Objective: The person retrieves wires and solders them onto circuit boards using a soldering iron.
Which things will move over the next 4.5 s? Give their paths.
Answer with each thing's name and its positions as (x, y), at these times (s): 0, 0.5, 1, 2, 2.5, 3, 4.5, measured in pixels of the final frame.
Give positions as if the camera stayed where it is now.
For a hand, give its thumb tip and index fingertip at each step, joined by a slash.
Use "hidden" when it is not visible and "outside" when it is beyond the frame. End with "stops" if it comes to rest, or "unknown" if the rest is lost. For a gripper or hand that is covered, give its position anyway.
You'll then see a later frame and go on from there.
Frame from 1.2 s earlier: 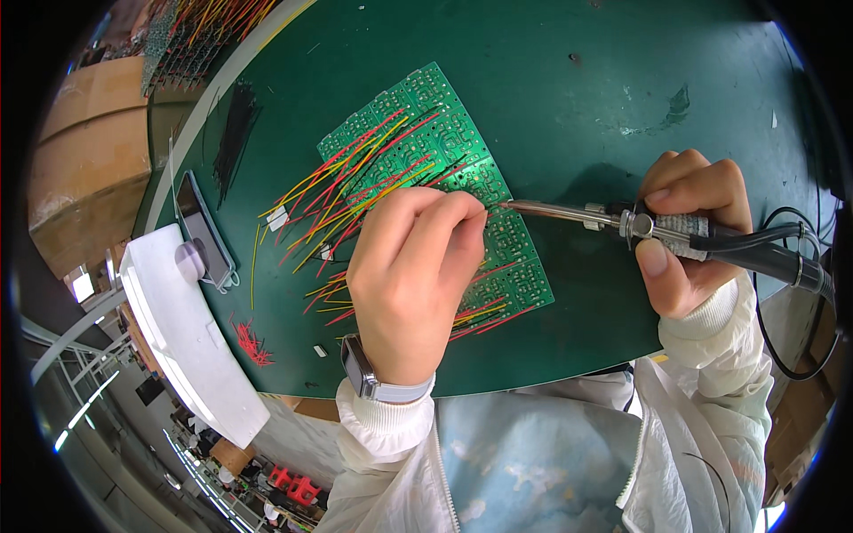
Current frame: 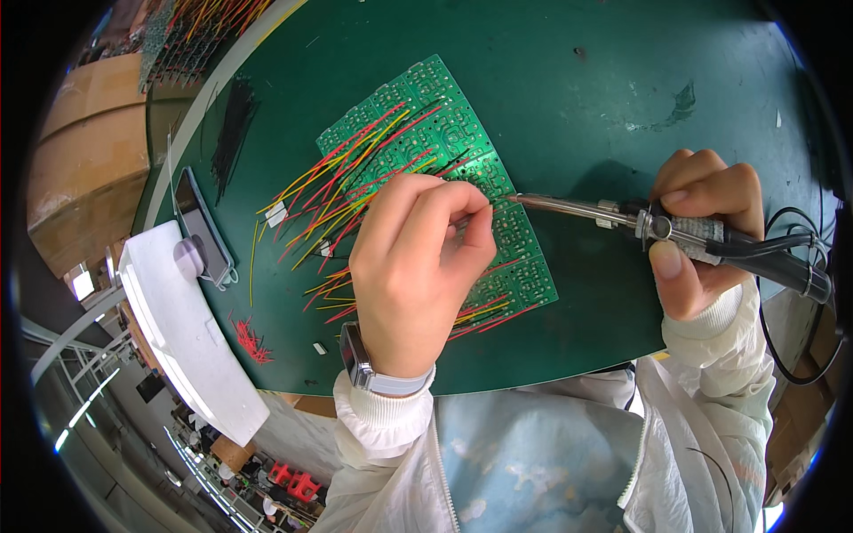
soldering iron: (677, 231) (670, 232) (670, 233) (668, 241) (670, 246) (668, 250) (665, 257)
right hand: (647, 266)/(682, 206) (639, 265)/(676, 207) (639, 265)/(676, 207) (634, 270)/(676, 215) (636, 271)/(676, 219) (632, 271)/(674, 224) (627, 273)/(672, 230)

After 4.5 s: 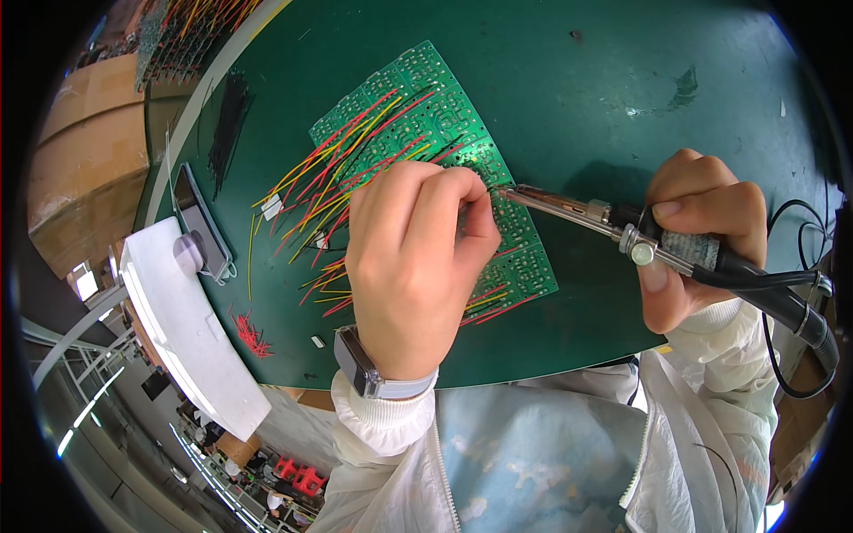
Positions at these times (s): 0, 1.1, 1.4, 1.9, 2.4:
soldering iron: (669, 244) (672, 129) (669, 129) (642, 144) (640, 150)
green circuit board panel with wires: (445, 165) (430, 183) (414, 176) (412, 168) (412, 168)
right hand: (629, 262)/(675, 215) (639, 144)/(687, 99) (632, 139)/(681, 105) (615, 152)/(651, 111) (616, 160)/(652, 116)

